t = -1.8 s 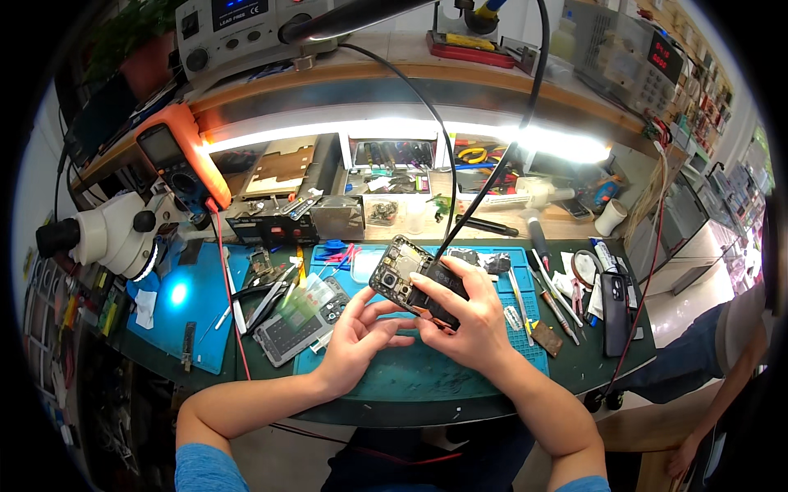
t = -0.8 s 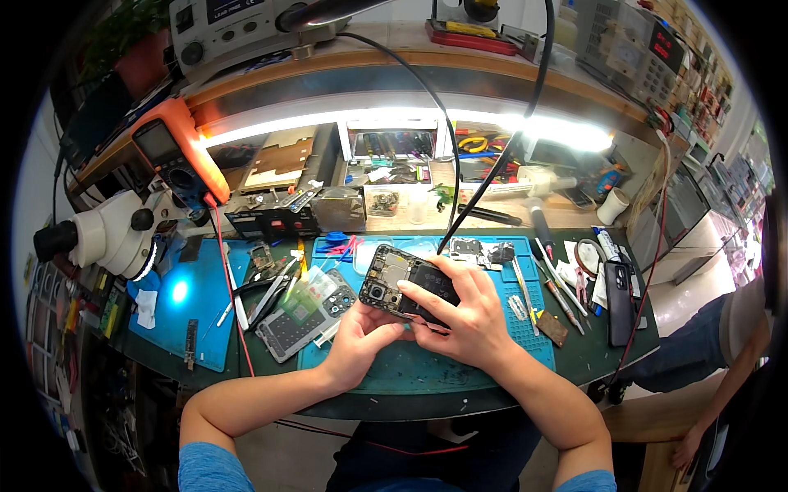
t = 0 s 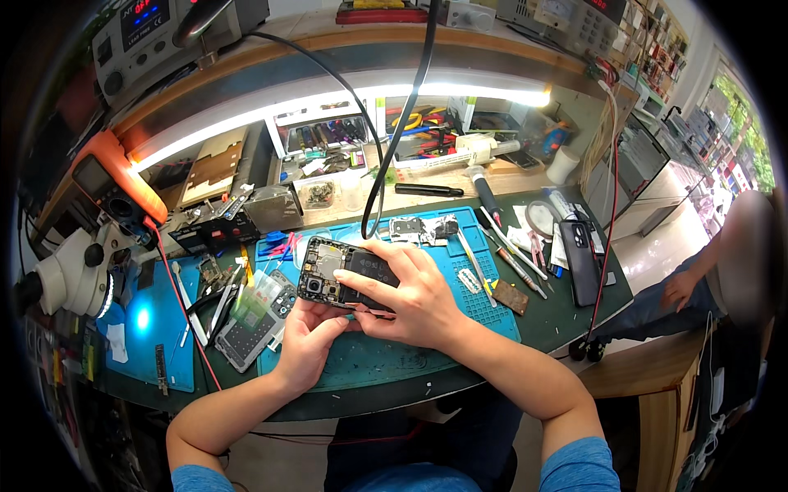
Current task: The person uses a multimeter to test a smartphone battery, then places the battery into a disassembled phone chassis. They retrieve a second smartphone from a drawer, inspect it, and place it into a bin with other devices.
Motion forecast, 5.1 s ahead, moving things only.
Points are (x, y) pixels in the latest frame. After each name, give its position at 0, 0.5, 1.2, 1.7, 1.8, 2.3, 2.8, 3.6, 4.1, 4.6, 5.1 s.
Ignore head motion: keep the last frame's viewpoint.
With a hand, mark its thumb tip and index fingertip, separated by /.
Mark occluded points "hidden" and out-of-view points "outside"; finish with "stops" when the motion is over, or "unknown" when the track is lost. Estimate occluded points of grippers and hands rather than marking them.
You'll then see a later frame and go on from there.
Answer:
black Honor smartphone with open back: (348, 276) (348, 276) (351, 258) (372, 276) (371, 277) (355, 301) (359, 296) (371, 277) (362, 284) (362, 284) (409, 279)
left hand: (342, 321)/(338, 283) (344, 321)/(338, 284) (335, 310)/(333, 272) (331, 296)/(331, 273) (332, 295)/(331, 273) (322, 294)/(318, 279) (324, 302)/(324, 273) (340, 312)/(335, 277) (343, 313)/(338, 281) (346, 315)/(340, 283) (399, 386)/(396, 378)
right hand: (365, 311)/(343, 276) (368, 308)/(344, 276) (378, 286)/(355, 256) (403, 243)/(353, 270) (400, 244)/(353, 271) (366, 293)/(351, 295) (377, 284)/(368, 273) (392, 264)/(382, 250) (384, 272)/(375, 255) (385, 274)/(376, 255) (419, 290)/(404, 273)

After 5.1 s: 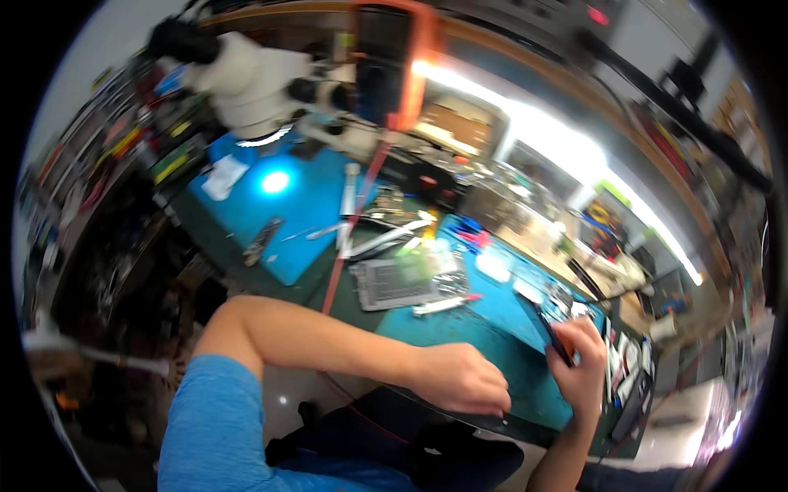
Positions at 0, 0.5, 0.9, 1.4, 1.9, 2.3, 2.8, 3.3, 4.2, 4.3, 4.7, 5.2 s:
black Honor smartphone with open back: (554, 337) (527, 359) stops
red and black multimeter leads: (327, 307) (311, 315) (287, 374) (360, 331) (325, 259) (264, 304) stops
left hand: (496, 410)/(498, 403) (493, 437)/(484, 424) (471, 477)/(462, 467) (394, 446)/(390, 439) (354, 346)/(352, 344) (331, 391)/(334, 382) (88, 410)/(79, 386) (91, 412)/(80, 381) (187, 380)/(185, 366) (210, 396)/(203, 384) (240, 396)/(229, 373) (278, 392)/(277, 382)
right hand: (551, 350)/(553, 330) (529, 411)/(536, 401) (532, 409)/(540, 400) (447, 466)/(456, 451) (462, 461)/(469, 450) (443, 462)/(447, 452) (246, 489)/(236, 456) (272, 446)/(265, 436) (326, 215)/(329, 195) (333, 203)/(332, 185) (344, 374)/(325, 356) (295, 365)/(301, 358)

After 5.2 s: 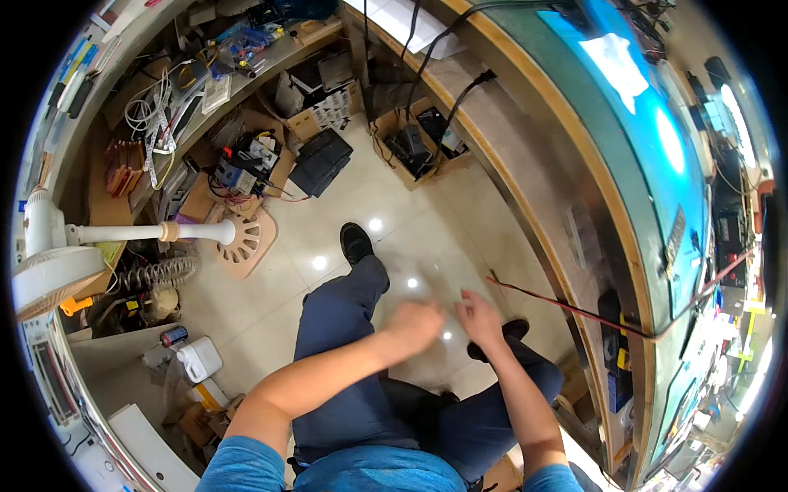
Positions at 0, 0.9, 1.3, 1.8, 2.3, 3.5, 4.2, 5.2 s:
left hand: (429, 331)/(430, 316) (469, 359)/(465, 359) (458, 367)/(461, 363) (400, 404)/(430, 379) (402, 393)/(442, 384) (477, 491)/outside unknown
right hand: (460, 302)/(465, 292) (433, 194)/(447, 180) (448, 252)/(452, 262) (530, 402)/(546, 395) (509, 439)/(512, 440) (503, 452)/(498, 449) outside outside

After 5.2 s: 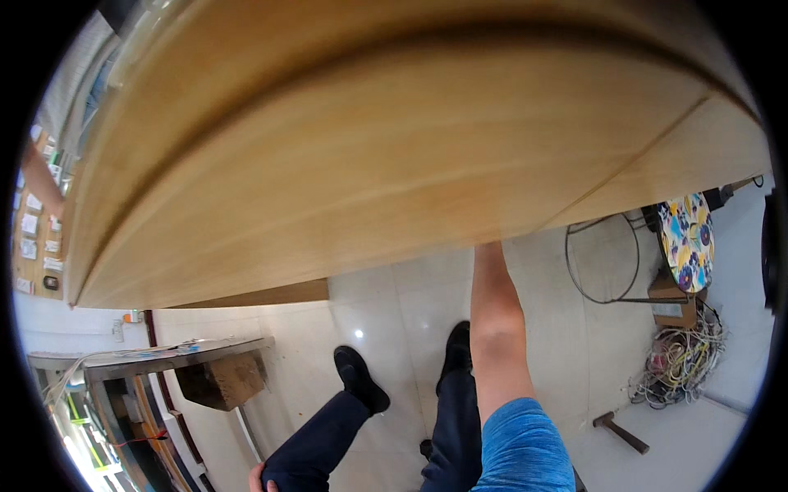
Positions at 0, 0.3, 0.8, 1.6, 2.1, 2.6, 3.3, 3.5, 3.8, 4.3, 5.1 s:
pink plastic storage bin: hidden hidden (493, 244) (487, 260) stops
left hand: (269, 479)/(259, 469) (274, 482)/(267, 468) (295, 480)/(282, 465) (329, 461)/(322, 444) outside outside/(351, 491) (375, 447)/(347, 415) (407, 454)/(377, 426) (403, 427)/(390, 410) (404, 423)/(394, 411) (370, 445)/(377, 443)
right hand: (482, 189)/(480, 191) (478, 201)/(479, 203) (490, 279)/(493, 277) (491, 336)/(483, 340) (523, 451)/(526, 440) (528, 453)/(535, 444) (538, 427)/(561, 398) (507, 441)/(557, 407) (523, 416)/(548, 396) (549, 390)/(557, 380) (494, 291)/(494, 296)

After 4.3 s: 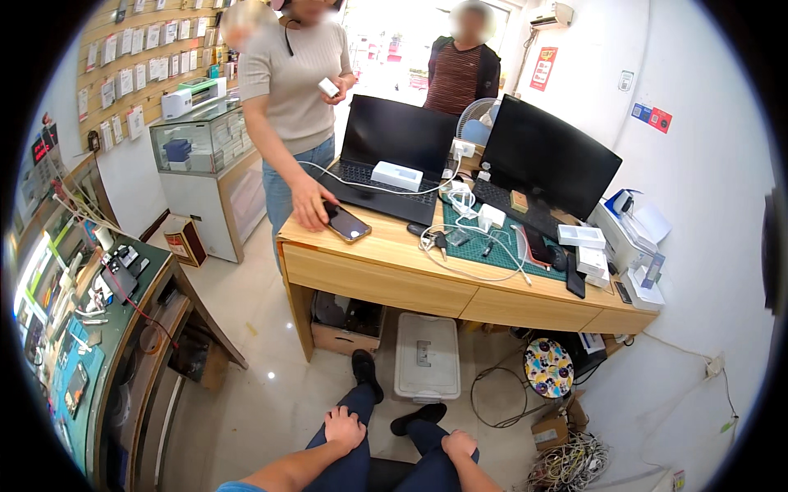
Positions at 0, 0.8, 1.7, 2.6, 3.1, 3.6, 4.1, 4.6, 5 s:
translucent white bin lid with grey handle: (427, 354) (427, 362) (428, 337) hidden hidden hidden hidden hidden hidden
left hand: (361, 425)/(354, 419) (344, 421)/(348, 423) (346, 414)/(349, 416) stops
right hand: (450, 439)/(455, 438) (420, 393)/(419, 398) (412, 343)/(409, 349) (426, 329)/(425, 331) (385, 388)/(385, 388) (396, 385)/(395, 385) (430, 386)/(444, 378) (437, 385)/(441, 385) (437, 386)/(444, 385)

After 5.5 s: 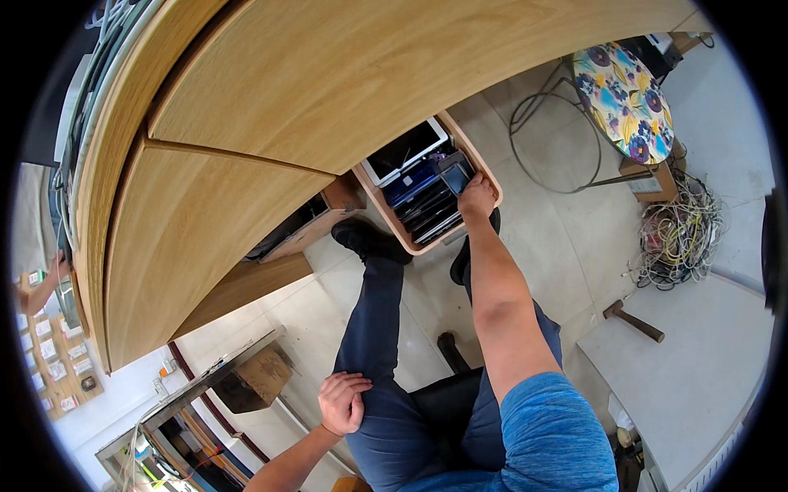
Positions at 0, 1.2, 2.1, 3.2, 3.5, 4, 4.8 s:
pink plastic storage bin: (427, 180) (427, 180) (426, 181) (440, 227) stops
red keypad phone stacked with a pink phone: (461, 183) (447, 190) (486, 262) stops
white tablet with cracked screen: (403, 150) (403, 150) (403, 150) (403, 150) (403, 150) (403, 150) (428, 205)
right hand: (471, 185)/(480, 174) (453, 205)/(455, 191) (433, 231)/(436, 227) (459, 302)/(459, 300) (460, 300)/(458, 298) (443, 271)/(442, 262) (416, 238)/(427, 221)

